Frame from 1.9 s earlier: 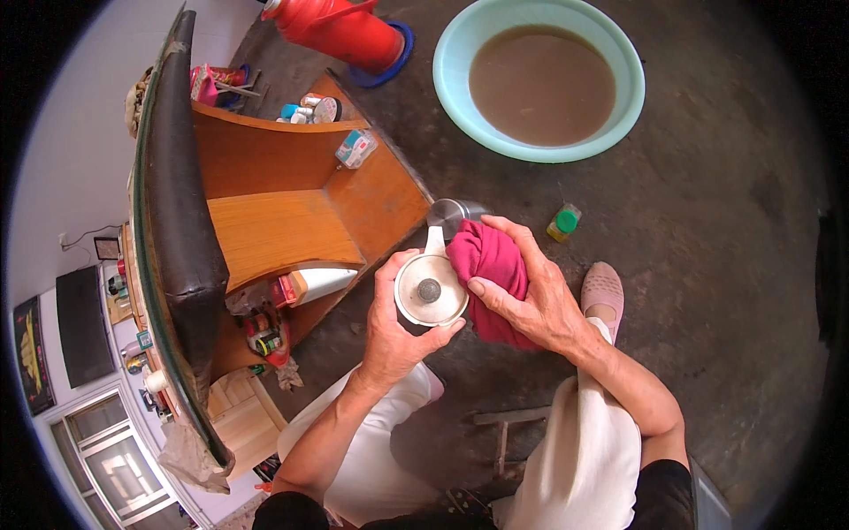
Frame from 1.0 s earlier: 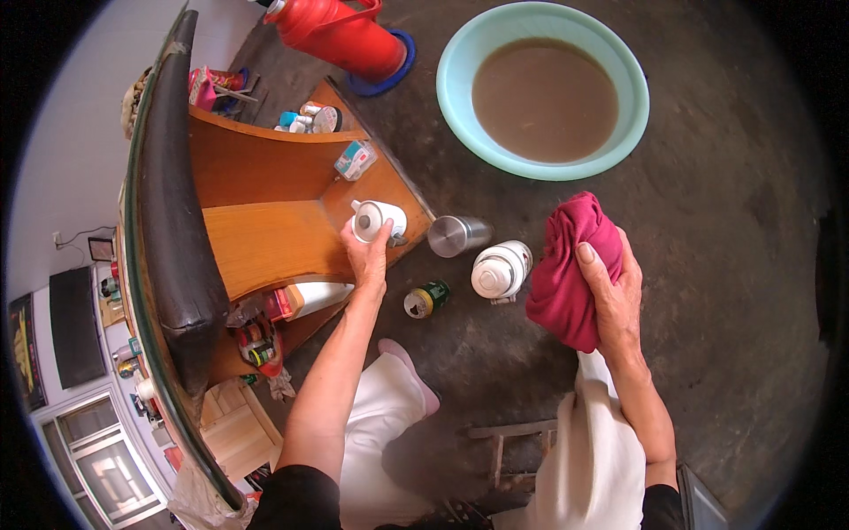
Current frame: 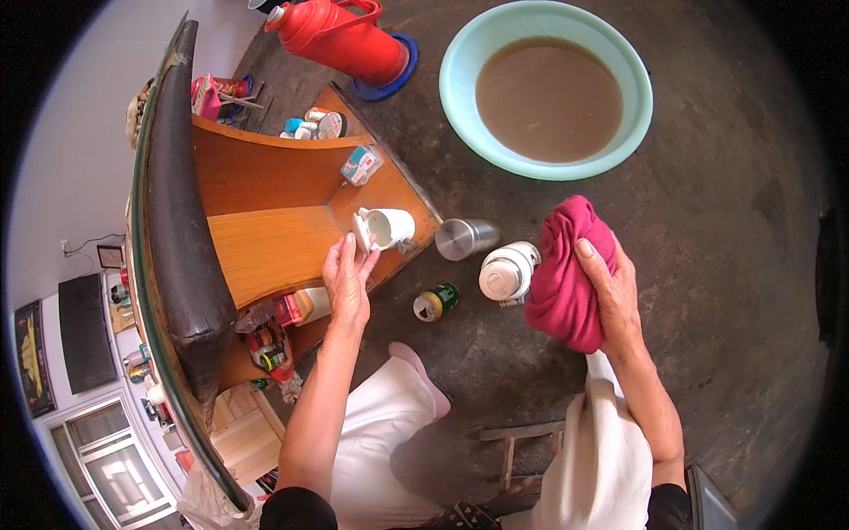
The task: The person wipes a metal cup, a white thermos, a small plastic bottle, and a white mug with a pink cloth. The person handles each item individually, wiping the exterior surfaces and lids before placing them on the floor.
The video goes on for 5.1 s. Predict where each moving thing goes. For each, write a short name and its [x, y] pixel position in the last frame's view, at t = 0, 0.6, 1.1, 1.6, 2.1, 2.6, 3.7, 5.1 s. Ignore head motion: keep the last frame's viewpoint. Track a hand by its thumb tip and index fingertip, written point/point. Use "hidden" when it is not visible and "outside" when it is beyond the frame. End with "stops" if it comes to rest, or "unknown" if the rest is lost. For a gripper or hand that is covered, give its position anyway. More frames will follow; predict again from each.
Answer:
white mug lid with grey knob: [361, 233] [453, 318] [456, 316] [455, 325] [452, 329] [449, 308] [464, 334] [451, 319]
pink cloth: [568, 274] [512, 324] [510, 321] [498, 311] [492, 311] [521, 313] [508, 318] [507, 341]
left hand: [350, 235]/[358, 231] [437, 324]/[425, 289] [430, 320]/[447, 299] [445, 329]/[462, 315] [440, 335]/[451, 321] [417, 312]/[442, 296] [450, 332]/[468, 321] [461, 335]/[455, 302]
right hand: [582, 239]/[572, 224] [509, 287]/[488, 280] [505, 288]/[494, 270] [483, 325]/[491, 269] [476, 323]/[489, 272] [512, 283]/[513, 265] [491, 330]/[496, 281] [492, 310]/[491, 286]

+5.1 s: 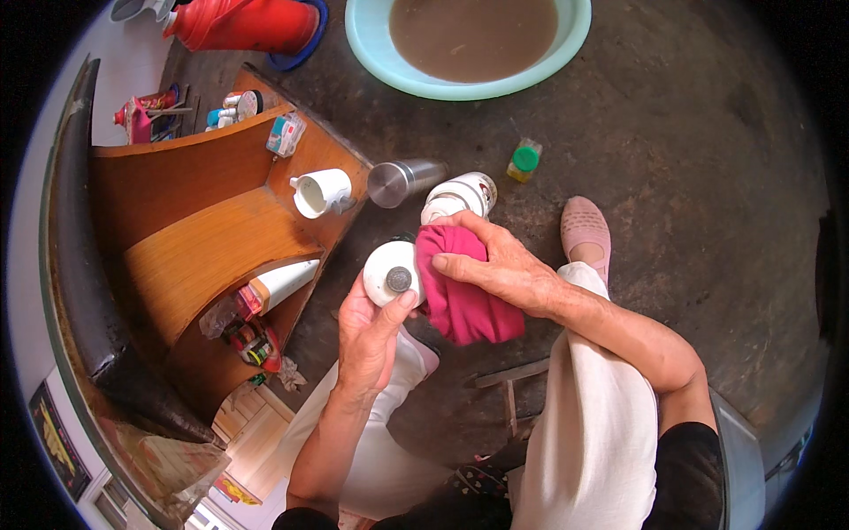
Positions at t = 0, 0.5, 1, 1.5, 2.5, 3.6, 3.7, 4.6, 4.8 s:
white mug lid with grey knob: [395, 274] [390, 263] [391, 264] [396, 270] [419, 280] [408, 275] stops
pink cloth: [464, 288] [461, 271] [446, 274] [444, 270] [464, 257] [476, 292] [469, 286] [474, 296] [466, 301]
left hand: [408, 291]/[397, 254] [399, 289]/[395, 259] [401, 285]/[394, 253] [415, 295]/[407, 265] [427, 298]/[424, 271] [405, 292]/[412, 266] [401, 291]/[409, 266] [394, 290]/[400, 260] [387, 288]/[395, 260]
right hand: [437, 255]/[436, 228] [439, 263]/[438, 226] [438, 284]/[430, 242] [430, 278]/[427, 250] [439, 247]/[449, 212] [431, 267]/[439, 267] [433, 277]/[435, 267] [434, 270]/[431, 274] [431, 279]/[428, 284]

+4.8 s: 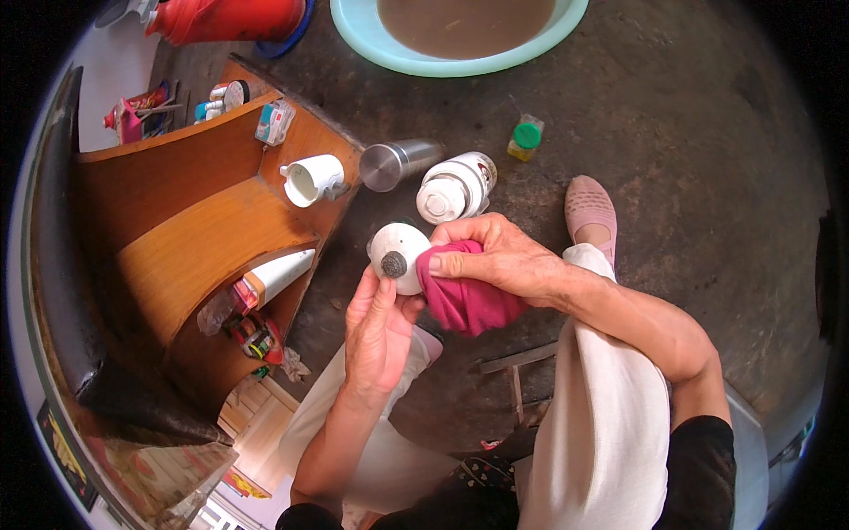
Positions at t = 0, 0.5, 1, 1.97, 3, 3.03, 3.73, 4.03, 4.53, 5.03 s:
white mug lid with grey knob: [399, 260] [408, 267] [408, 268] [406, 264] [409, 270] [408, 270] [406, 268] [410, 281] [406, 281] [413, 286]
left hand: [383, 277]/[391, 247] [398, 283]/[393, 245] [391, 282]/[393, 245] [383, 281]/[391, 251] [393, 289]/[394, 252] [390, 287]/[393, 251] [386, 285]/[393, 253] [390, 288]/[392, 254] [385, 286]/[391, 252] [397, 289]/[398, 257]
right hand: [429, 267]/[426, 271] [428, 263]/[434, 264] [424, 264]/[429, 276] [430, 272]/[413, 247] [427, 259]/[432, 266] [426, 259]/[433, 267] [430, 266]/[413, 255] [428, 278]/[417, 266] [423, 273]/[431, 278] [427, 282]/[437, 281]

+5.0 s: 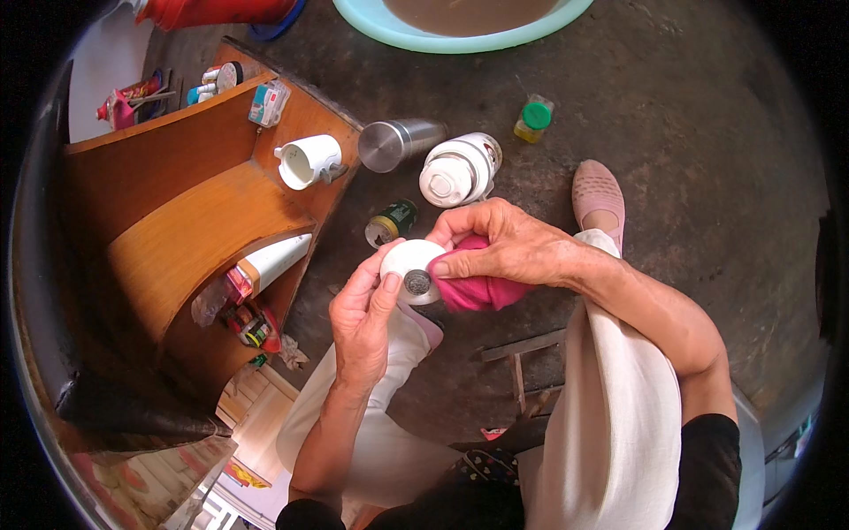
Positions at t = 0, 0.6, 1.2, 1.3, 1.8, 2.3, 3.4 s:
left hand: [397, 276]/[398, 242] [394, 281]/[399, 246] [387, 279]/[396, 248] [388, 279]/[396, 245] [398, 284]/[399, 246] [402, 282]/[402, 241] [416, 292]/[411, 253]
right hand: [431, 269]/[440, 267] [438, 249]/[427, 249] [431, 259]/[432, 265] [430, 259]/[435, 267] [430, 271]/[438, 278] [431, 254]/[426, 258] [425, 243]/[453, 272]

